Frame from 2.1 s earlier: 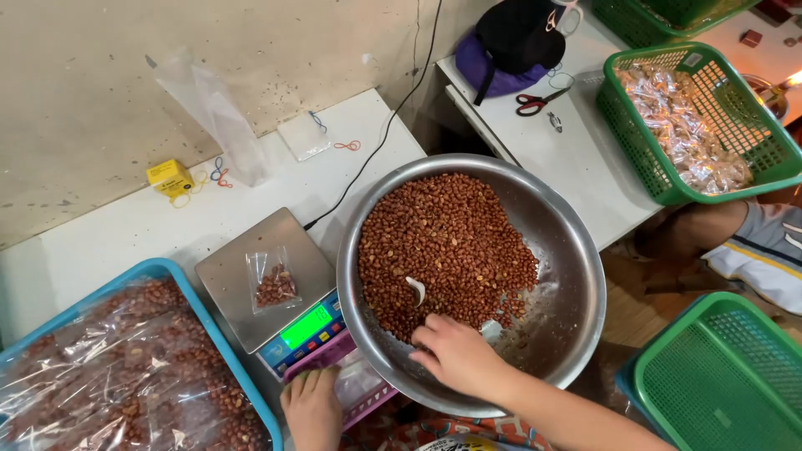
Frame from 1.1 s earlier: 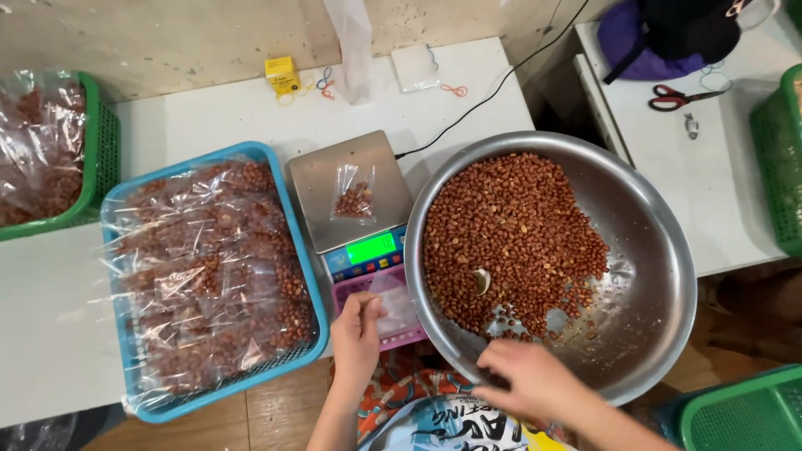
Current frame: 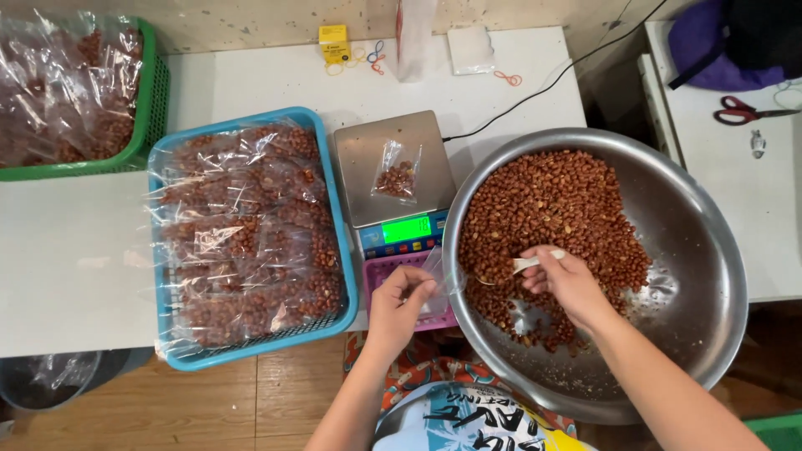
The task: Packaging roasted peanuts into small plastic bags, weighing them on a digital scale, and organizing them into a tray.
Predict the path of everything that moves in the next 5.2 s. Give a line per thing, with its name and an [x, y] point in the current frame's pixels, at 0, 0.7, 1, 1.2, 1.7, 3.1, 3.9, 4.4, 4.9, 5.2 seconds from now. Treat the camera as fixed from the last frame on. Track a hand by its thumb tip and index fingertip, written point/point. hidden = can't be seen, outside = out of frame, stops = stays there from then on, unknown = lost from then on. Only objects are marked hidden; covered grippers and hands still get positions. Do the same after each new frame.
white plastic spoon: [524, 263] [565, 286] [627, 251] [571, 258] [515, 277] [587, 271] [501, 298] [516, 298] [522, 263] [543, 272]
small clear peanut bag: [396, 174] [396, 174] [396, 174] [396, 174] [390, 152] [445, 218] [389, 176] stops
small clear peanut bag: [439, 273] [539, 290] [487, 230] [403, 160] [406, 168] [406, 168] [226, 240] hidden hidden hidden
left hand: [432, 283]/[433, 282] [534, 310]/[535, 261] [490, 234]/[495, 228] [402, 170]/[406, 169] [399, 158]/[353, 124] [460, 216]/[462, 209] [252, 243]/[234, 226] [401, 284]/[404, 271] [415, 287]/[417, 274] [424, 282]/[433, 267]
right hand: [545, 249]/[526, 255] [580, 320]/[557, 304] [652, 281]/[647, 270] [591, 276]/[586, 265] [529, 274]/[518, 268] [603, 298]/[601, 283] [534, 305]/[527, 290] [529, 287]/[528, 296] [534, 252]/[521, 254] [567, 261]/[550, 264]

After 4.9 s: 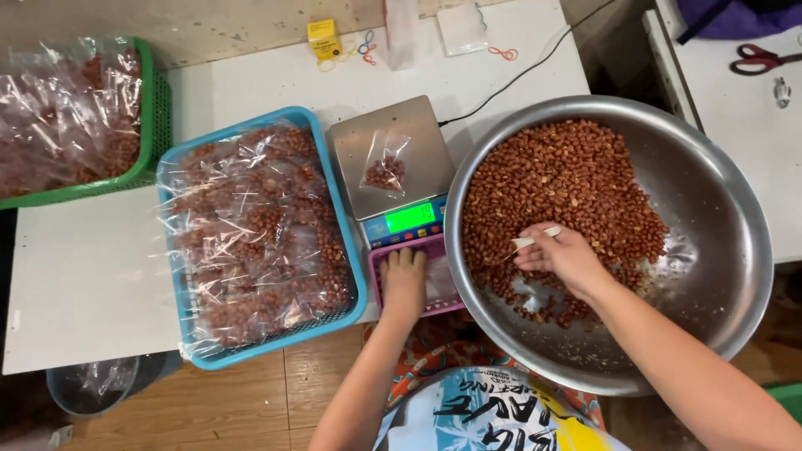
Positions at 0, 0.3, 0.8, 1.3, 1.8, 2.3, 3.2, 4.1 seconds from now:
white plastic spoon: [521, 243] [541, 251] [551, 258] [590, 250] [628, 227] [560, 268] [536, 270] [540, 249]
small clear peanut bag: [386, 167] [386, 167] [386, 167] [386, 167] [386, 167] [334, 157] hidden hidden
small clear peanut bag: hidden hidden [416, 262] [519, 274] [475, 214] [390, 172] stops
left hand: [419, 277]/[420, 263] [424, 270]/[433, 255] [404, 262]/[403, 256] [510, 277]/[520, 262] [477, 203]/[485, 204] [322, 171]/[326, 143] [329, 227]/[320, 217] [418, 275]/[419, 270]
right hand: [535, 230]/[523, 234] [569, 237]/[553, 241] [585, 246]/[568, 247] [631, 248]/[609, 240] [661, 255]/[656, 247] [588, 282]/[582, 273] [540, 257]/[549, 264] [570, 233]/[554, 237]

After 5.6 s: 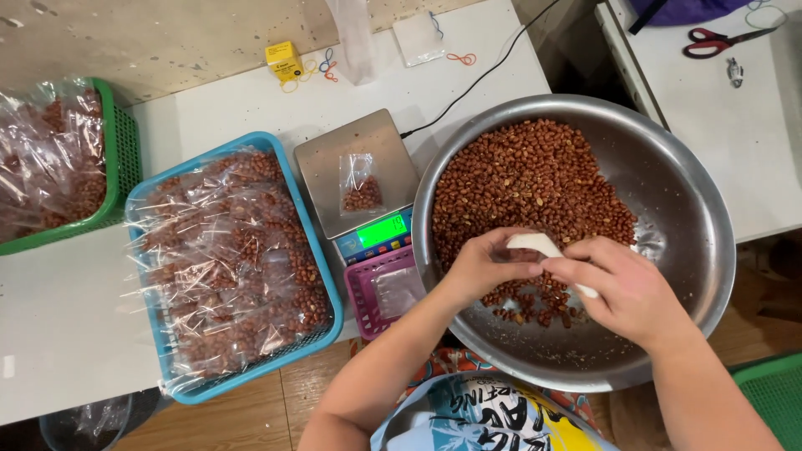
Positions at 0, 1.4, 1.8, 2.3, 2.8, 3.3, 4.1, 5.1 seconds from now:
white plastic spoon: [546, 251] [515, 270] [523, 285] [505, 240] [518, 251] [539, 248] [576, 216] [511, 262]
small clear peanut bag: [360, 185] [241, 238] hidden hidden hidden hidden hidden hidden
small clear peanut bag: [516, 259] [372, 189] [372, 189] [372, 189] [372, 189] [372, 189] [372, 189] [424, 201]
small clear peanut bag: hidden hidden hidden hidden hidden [423, 268] [488, 237] [356, 187]
left hand: [534, 273]/[534, 236] [290, 244]/[245, 223] [397, 291]/[396, 273] [401, 289]/[403, 286] [386, 290]/[392, 285] [416, 276]/[415, 271] [490, 245]/[494, 225] [431, 220]/[392, 187]
right hand: [575, 285]/[551, 264] [535, 269]/[535, 262] [522, 260]/[531, 274] [517, 224]/[507, 230] [544, 237]/[530, 240] [575, 240]/[558, 238] [604, 246]/[590, 244] [533, 252]/[526, 250]

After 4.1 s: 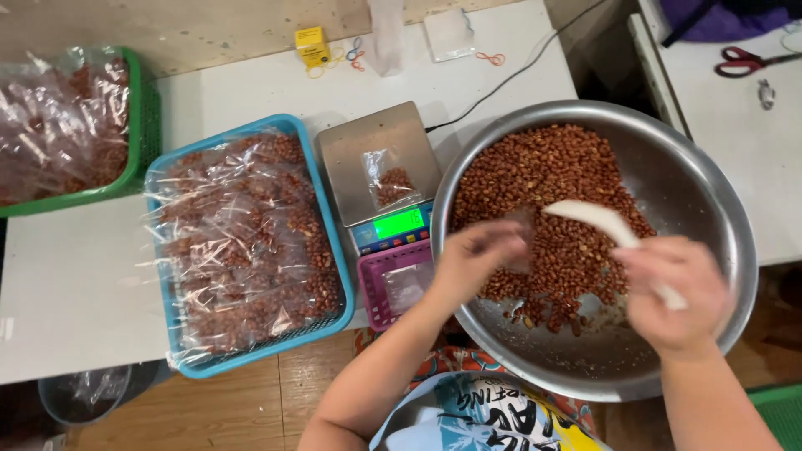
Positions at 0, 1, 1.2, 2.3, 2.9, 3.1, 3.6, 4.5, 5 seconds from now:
white plastic spoon: [609, 227] [531, 268] [570, 264] [549, 284] [549, 318] [554, 318] [583, 324] [558, 306] [531, 276]
small clear peanut bag: [390, 180] [454, 198] [488, 238] [384, 180] [384, 180] [384, 180] [384, 180] [346, 154] [186, 300]
small clear peanut bag: [514, 241] [388, 176] [388, 176] [352, 123] [511, 266] [523, 269] [527, 290] [401, 165] [401, 165]
left hand: [517, 248]/[521, 228] [461, 217]/[424, 180] [492, 268]/[479, 218] [359, 146]/[367, 138] [516, 282]/[517, 239] [521, 287]/[540, 261] [522, 275]/[529, 290] [344, 153]/[349, 143] [186, 307]/[156, 294]
right hand: [634, 260]/[621, 257] [555, 260]/[548, 258] [600, 261]/[591, 255] [569, 300]/[566, 284] [557, 308]/[544, 280] [564, 309]/[542, 282] [572, 314]/[544, 279] [573, 308]/[575, 269] [551, 284]/[547, 270]

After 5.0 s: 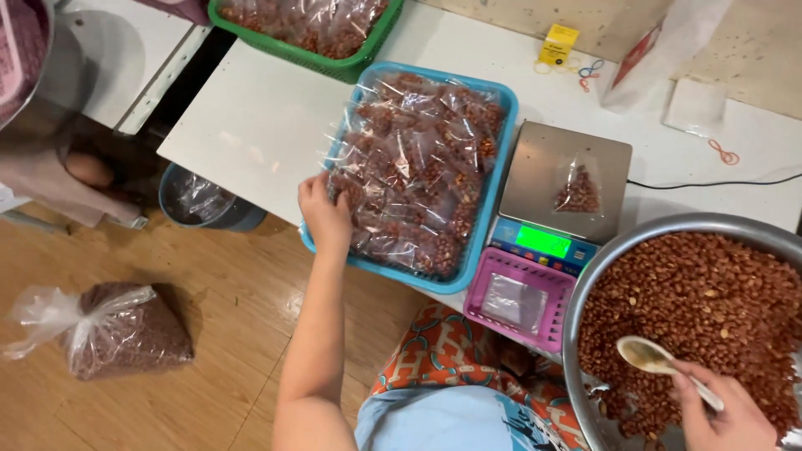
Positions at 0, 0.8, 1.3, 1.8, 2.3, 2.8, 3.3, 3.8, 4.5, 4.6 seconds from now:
white plastic spoon: [662, 363] [645, 363] [674, 332] [693, 363] [755, 373] outside [717, 370] [674, 335] [639, 349] [640, 334]
small clear peanut bag: [578, 188] [578, 188] [578, 188] [578, 188] [578, 188] [578, 188] [496, 144] [323, 212] [349, 214] [349, 214]
small clear peanut bag: hidden hidden hidden [565, 272] [662, 344] [624, 227] [562, 186] stops
left hand: [342, 195]/[329, 172] [527, 252]/[532, 238] [555, 286]/[569, 281] [572, 281]/[576, 250] [661, 350]/[687, 329] [659, 216]/[656, 229] [494, 161]/[511, 150] [329, 219]/[318, 198] [523, 291]/[531, 284] [524, 291]/[531, 282]
right hand: [683, 385]/[685, 369] [770, 370]/[749, 373] [713, 338]/[691, 331] [733, 364]/[710, 359] [783, 386]/[767, 370] outside [749, 399]/[746, 387] [702, 357]/[697, 349] [658, 332]/[654, 344] [670, 325]/[654, 329]

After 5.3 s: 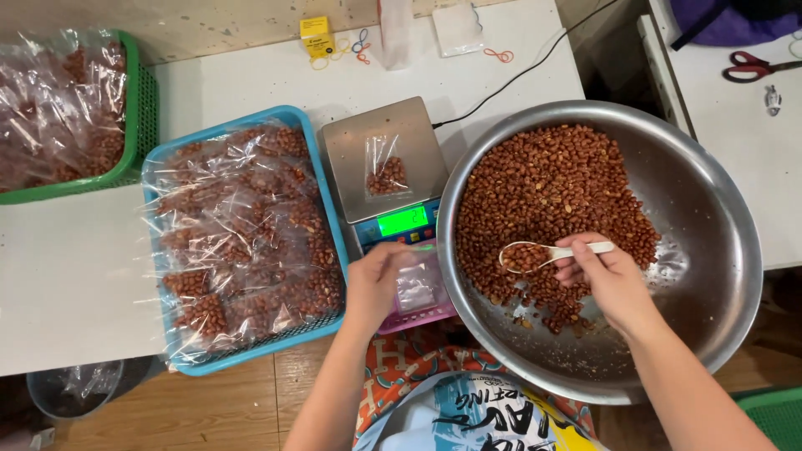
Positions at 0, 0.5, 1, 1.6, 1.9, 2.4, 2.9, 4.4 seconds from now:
white plastic spoon: [549, 254] [589, 250] [548, 267] [566, 263] [544, 293] [549, 301] [556, 310] [514, 272]
small clear peanut bag: [386, 168] [386, 168] [386, 168] [386, 168] [388, 134] [502, 258] [517, 281] [374, 178]
small clear peanut bag: [415, 261] [487, 279] [523, 279] [370, 156] [386, 186] [386, 186] [386, 186] [343, 116]
left hand: [406, 259]/[414, 256] [472, 284]/[474, 271] [526, 300]/[547, 259] [389, 154]/[374, 152] [382, 151]/[339, 115] [516, 261]/[515, 226] [522, 278]/[533, 263] [339, 118]/[328, 113]
right hand: [579, 241]/[561, 243] [631, 245]/[608, 242] [573, 293]/[553, 274] [587, 279]/[580, 267] [552, 298]/[554, 286] [554, 287]/[535, 268] [561, 298]/[540, 278] [522, 276]/[516, 269]

